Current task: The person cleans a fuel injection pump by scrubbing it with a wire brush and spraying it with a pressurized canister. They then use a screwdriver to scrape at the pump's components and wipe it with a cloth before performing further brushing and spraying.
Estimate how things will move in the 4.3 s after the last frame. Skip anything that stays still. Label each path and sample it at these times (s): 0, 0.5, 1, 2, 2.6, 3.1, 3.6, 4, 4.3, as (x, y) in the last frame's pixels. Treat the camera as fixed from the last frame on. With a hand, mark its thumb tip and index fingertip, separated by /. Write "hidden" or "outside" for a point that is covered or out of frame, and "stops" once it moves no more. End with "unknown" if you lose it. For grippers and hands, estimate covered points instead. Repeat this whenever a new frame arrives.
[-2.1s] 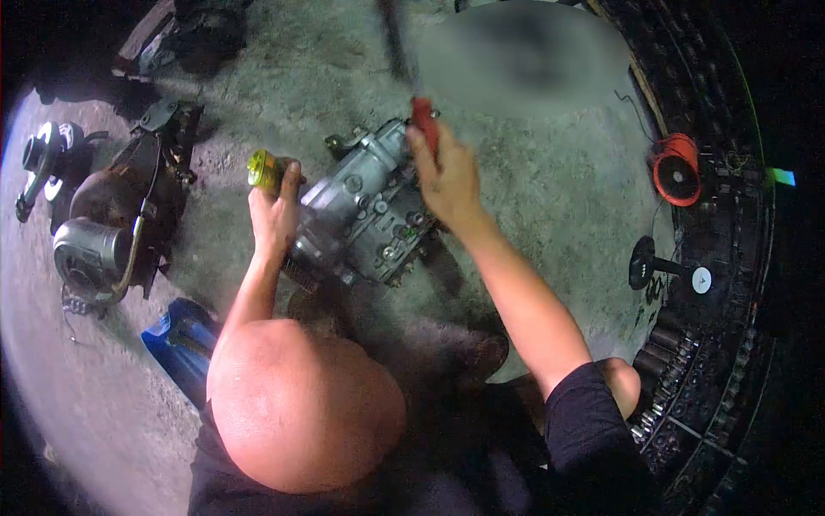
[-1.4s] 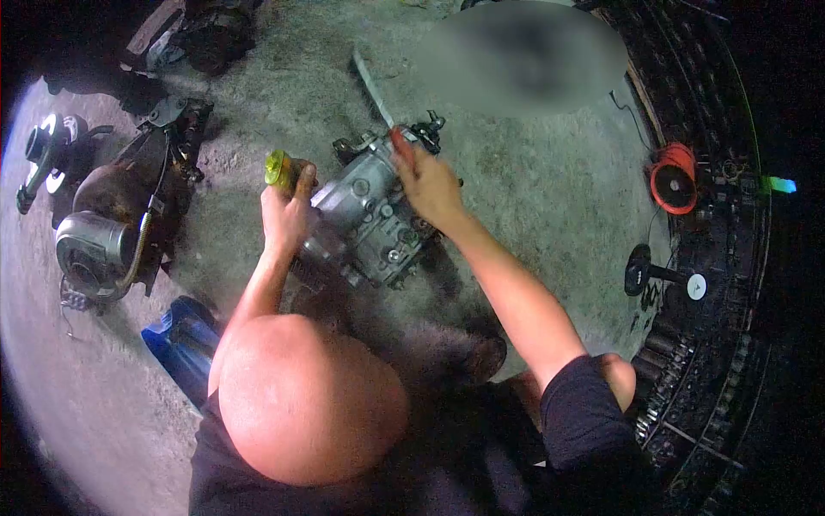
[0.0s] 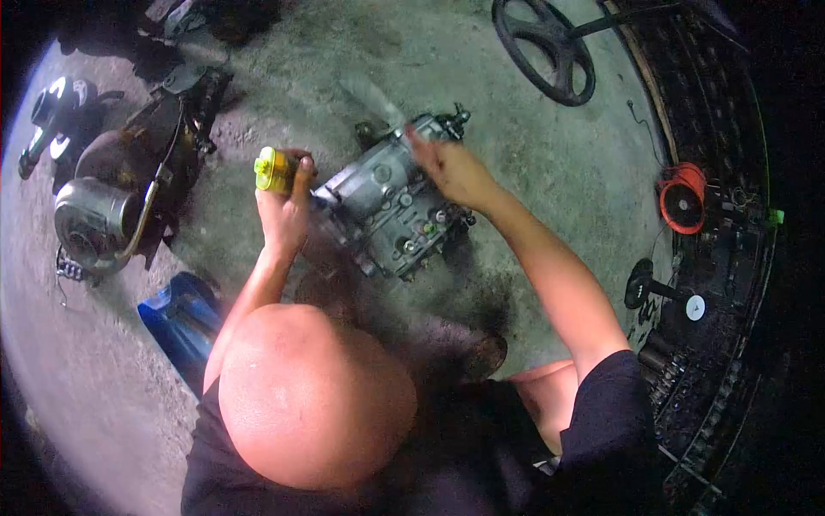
red-handled wire brush: (397, 119) (385, 120) (388, 120) (380, 150) (363, 142) (361, 171) (345, 186) (338, 177) (369, 207)
small yellow-green canister: (275, 172) (277, 168) (273, 168) (275, 169) (214, 297) (243, 402) (251, 408) (245, 393) (234, 385)
left hand: (307, 161)/(305, 156) (310, 157)/(309, 155) (305, 160)/(305, 158) (304, 161)/(304, 161) (238, 268)/(237, 257) (250, 379)/(247, 367) (259, 383)/(254, 373) (257, 370)/(252, 359) (247, 362)/(247, 351)
right hand: (417, 152)/(429, 156) (401, 139)/(413, 140) (414, 134)/(426, 149) (404, 173)/(389, 135) (384, 176)/(371, 134) (392, 206)/(376, 167) (376, 223)/(359, 179) (361, 207)/(345, 165) (386, 240)/(375, 195)

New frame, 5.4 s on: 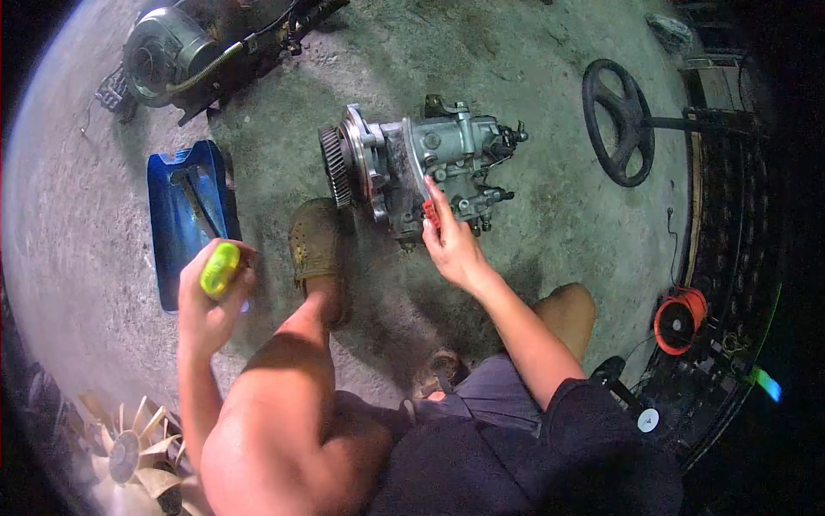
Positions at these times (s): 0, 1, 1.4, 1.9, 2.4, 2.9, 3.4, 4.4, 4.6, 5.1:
red-handled wire brush: (423, 184) (420, 215) (421, 207) (407, 143) (416, 168) (400, 135) (400, 133) (408, 142) (394, 118) (407, 148)
small yellow-green canister: (222, 271) (423, 471) (428, 465) (418, 470) (412, 458) (277, 256) (294, 248) (315, 241) (293, 232) (273, 248)
left hand: (246, 276)/(242, 255) (414, 424)/(442, 403) (423, 424)/(466, 397) (415, 428)/(463, 401) (400, 423)/(437, 389) (298, 264)/(296, 255) (311, 255)/(303, 246) (337, 255)/(341, 249) (315, 241)/(318, 233) (293, 252)/(294, 247)
right hand: (424, 218)/(432, 172) (426, 262)/(436, 213) (428, 249)/(435, 199) (415, 180)/(419, 139) (421, 210)/(428, 164) (408, 169)/(409, 127) (409, 171)/(411, 127) (415, 177)/(417, 136) (401, 148)/(401, 109) (413, 187)/(418, 140)

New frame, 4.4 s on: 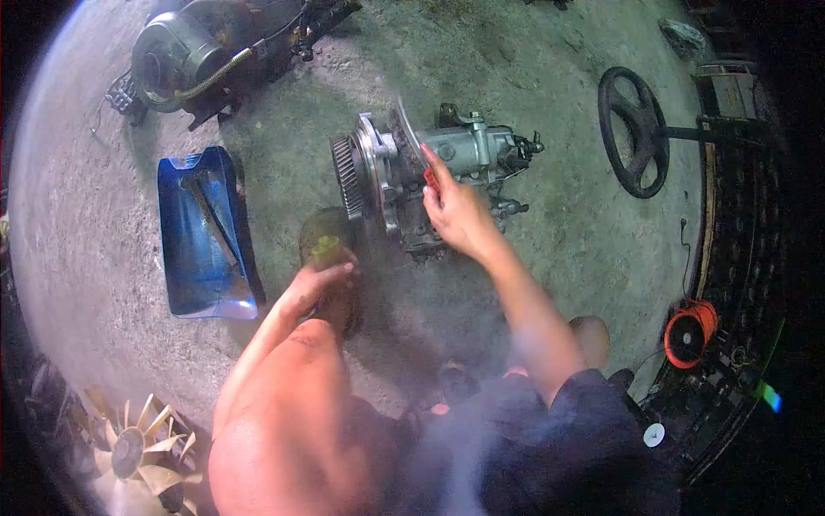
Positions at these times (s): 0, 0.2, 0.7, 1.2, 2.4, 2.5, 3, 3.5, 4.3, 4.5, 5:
red-handled wire brush: (421, 155) (407, 129) (420, 160) (418, 162) (420, 156) (411, 136) (440, 211) (418, 256) (415, 241) (426, 245) (413, 247)
small yellow-green canister: (325, 253) (303, 242) (283, 257) (283, 247) (281, 254) (280, 255) (286, 247) (290, 249) (275, 261) (277, 259) (281, 253)
left hand: (347, 267)/(352, 261) (326, 253)/(329, 244) (303, 263)/(304, 257) (302, 253)/(302, 248) (301, 259)/(301, 254) (301, 261)/(301, 257) (305, 255)/(304, 250) (311, 255)/(308, 249) (295, 265)/(295, 264) (298, 265)/(297, 260) (298, 259)/(301, 256)
right hand: (428, 191)/(431, 148) (414, 160)/(415, 120) (426, 202)/(432, 153) (424, 203)/(431, 156) (427, 190)/(428, 150) (418, 166)/(417, 127) (447, 252)/(452, 209) (414, 301)/(428, 263) (408, 286)/(426, 250) (417, 286)/(437, 253) (410, 290)/(427, 253)

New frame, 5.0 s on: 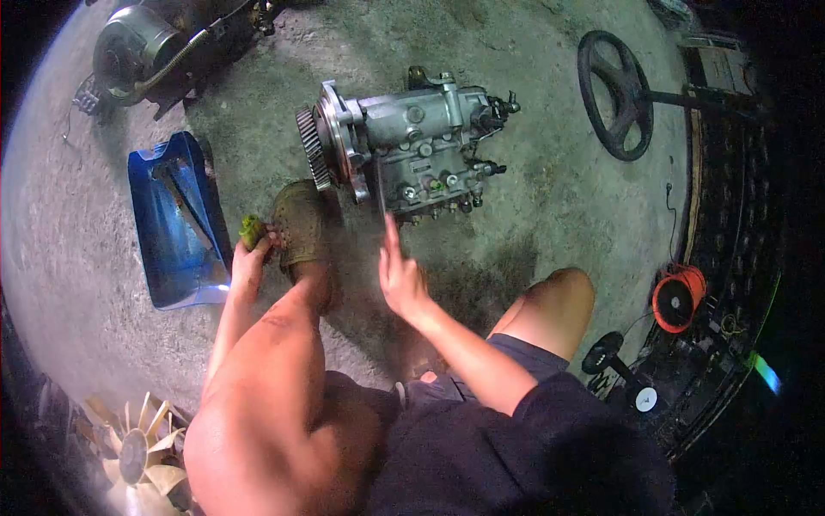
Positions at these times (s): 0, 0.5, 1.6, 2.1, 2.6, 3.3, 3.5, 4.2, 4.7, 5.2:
red-handled wire brush: (385, 214) (399, 158) (432, 246) (424, 186) (458, 270) (451, 229) (449, 198) (466, 188) (502, 168) (488, 216)
small yellow-green canister: (253, 232) (259, 232) (260, 226) (256, 222) (262, 223) (259, 220) (257, 217) (257, 216) (261, 210) (256, 220)
left hand: (270, 236)/(273, 233) (278, 236)/(279, 232) (280, 229)/(280, 225) (277, 225)/(276, 221) (282, 222)/(283, 217) (280, 223)/(278, 216) (280, 218)/(280, 214) (278, 218)/(278, 214) (283, 214)/(280, 207) (276, 222)/(275, 215)
right hand: (385, 259)/(401, 219) (388, 212)/(410, 171) (425, 281)/(443, 246) (420, 229)/(436, 187) (449, 309)/(472, 276) (446, 265)/(464, 232) (444, 239)/(462, 204) (463, 223)/(477, 191) (483, 208)/(504, 184) (476, 243)/(500, 214)

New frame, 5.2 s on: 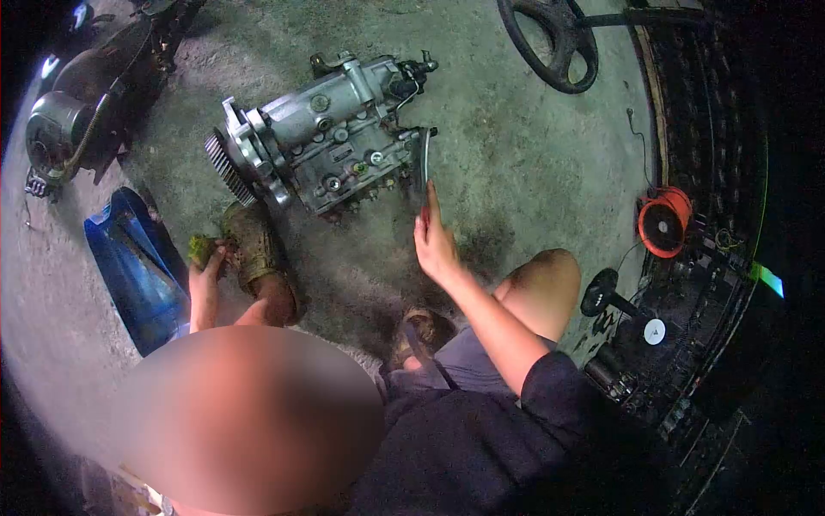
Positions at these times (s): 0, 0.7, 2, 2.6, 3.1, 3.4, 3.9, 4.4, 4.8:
red-handled wire brush: (425, 184) (514, 182) (533, 344) (651, 365) (610, 236) (541, 115) (496, 107) (519, 144) (519, 144)
small yellow-green canister: (201, 252) (130, 291) (328, 454) (292, 463) (466, 300) (562, 178) (482, 161) (387, 238) (380, 245)
left hand: (218, 248)/(218, 241) (152, 294)/(146, 280) (318, 454)/(338, 429) (295, 459)/(317, 441) (478, 350)/(476, 279) (558, 221)/(542, 171) (509, 196)/(489, 156) (399, 264)/(390, 243) (395, 270)/(384, 248)
right hand: (419, 215)/(438, 179) (521, 201)/(525, 195) (518, 389)/(523, 370) (625, 436)/(628, 407) (633, 348)/(639, 318) (588, 228)/(571, 159) (546, 186)/(521, 144) (499, 366)/(501, 340) (572, 384)/(585, 337)

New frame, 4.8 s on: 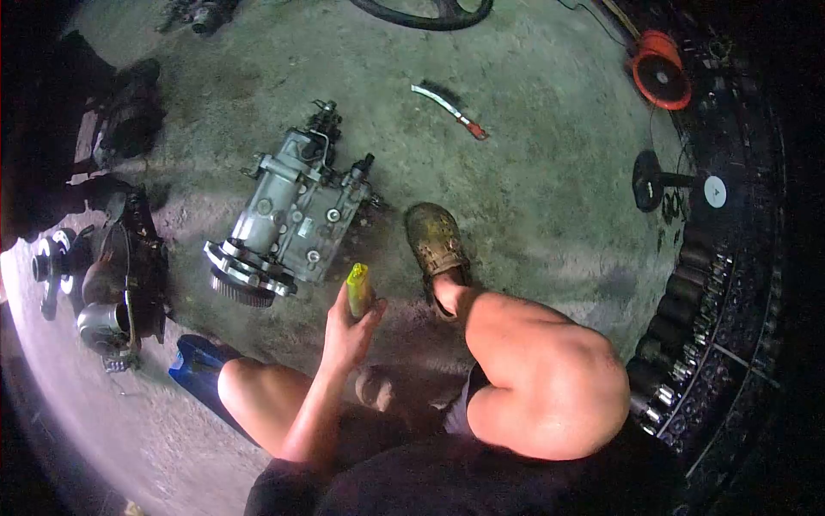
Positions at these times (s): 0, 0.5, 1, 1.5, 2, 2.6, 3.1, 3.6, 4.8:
red-handled wire brush: (451, 110) (451, 110) (451, 110) (451, 110) (451, 110) (456, 112) (476, 175) (460, 182) (456, 171)
small yellow-green canister: (358, 289) (362, 296) (364, 289) (372, 283) (370, 417) (338, 465) (353, 464) stops
left hand: (380, 303)/(365, 289) (380, 311)/(367, 301) (381, 307)/(366, 289) (382, 300)/(371, 289) (373, 427)/(359, 400) (344, 455)/(330, 440) (351, 459)/(341, 446) (352, 459)/(343, 443) (347, 453)/(344, 438)
right hand: (522, 370)/(506, 314) (439, 412)/(420, 341) (488, 369)/(482, 336) (523, 348)/(520, 339) (502, 311)/(502, 315) (467, 127)/(477, 117) (479, 186)/(480, 190) (464, 206)/(467, 205) (465, 190)/(476, 189)

